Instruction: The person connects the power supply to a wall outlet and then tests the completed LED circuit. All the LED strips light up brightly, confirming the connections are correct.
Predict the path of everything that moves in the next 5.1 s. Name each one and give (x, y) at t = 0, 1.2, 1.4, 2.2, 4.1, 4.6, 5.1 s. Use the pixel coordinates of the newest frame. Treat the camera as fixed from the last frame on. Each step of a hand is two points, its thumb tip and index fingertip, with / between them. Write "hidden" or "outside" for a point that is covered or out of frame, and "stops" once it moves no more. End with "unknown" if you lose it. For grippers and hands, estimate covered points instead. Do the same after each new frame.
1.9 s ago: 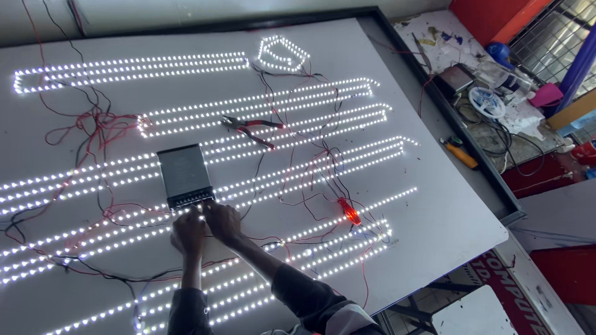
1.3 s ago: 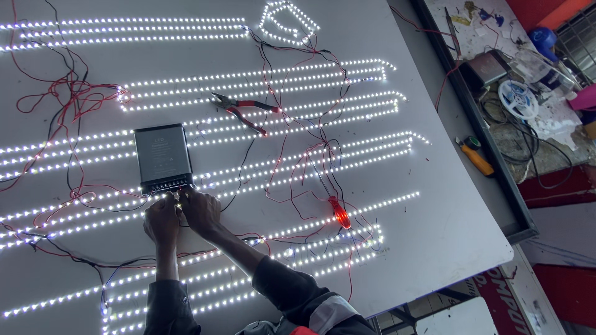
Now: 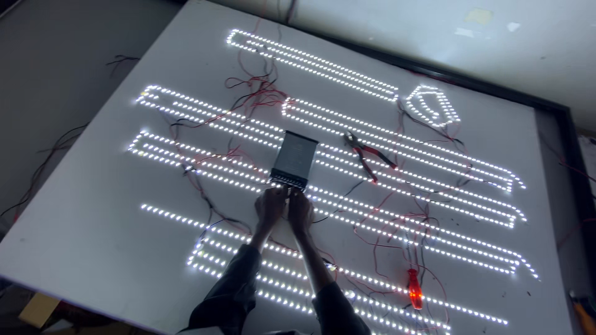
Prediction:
black wire lead: (284, 189) (289, 188) (289, 188) (288, 187) (286, 201) (282, 195) (282, 188)

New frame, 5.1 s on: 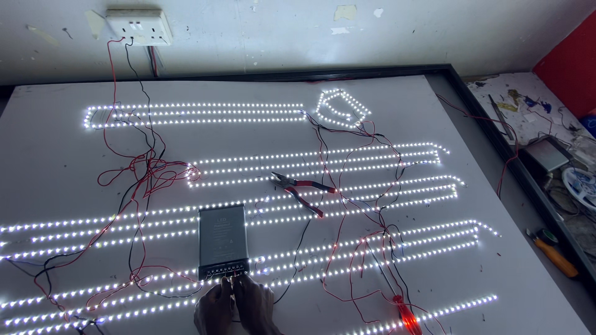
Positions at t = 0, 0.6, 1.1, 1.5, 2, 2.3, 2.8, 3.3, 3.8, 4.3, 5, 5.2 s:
black wire lead: (224, 279) (228, 278) (225, 283) (221, 290) (225, 291) (227, 292) (226, 295) (229, 279) (226, 286) (227, 279) (220, 284) (219, 286)
red wire lead: (236, 277) (239, 276) (235, 282) (232, 288) (238, 288) (237, 291) (236, 298) (238, 283) (237, 285) (238, 278) (233, 279) (233, 277)
left hand: (226, 272)/(233, 290) (230, 280)/(235, 295) (225, 282)/(234, 297) (223, 289)/(231, 299) (233, 304)/(229, 304) (227, 286)/(233, 305) (224, 287)/(236, 305) (233, 288)/(232, 297) (226, 280)/(235, 296) (228, 282)/(236, 301) (224, 286)/(235, 299) (222, 287)/(233, 299)
right hand: (237, 322)/(240, 332) (235, 282)/(238, 285) (228, 286)/(229, 283) (229, 294)/(228, 284) (231, 292)/(232, 285) (230, 295)/(228, 282) (221, 293)/(226, 285) (228, 283)/(231, 281) (236, 286)/(239, 295) (249, 332)/outside (228, 282)/(230, 283) (233, 282)/(233, 278)

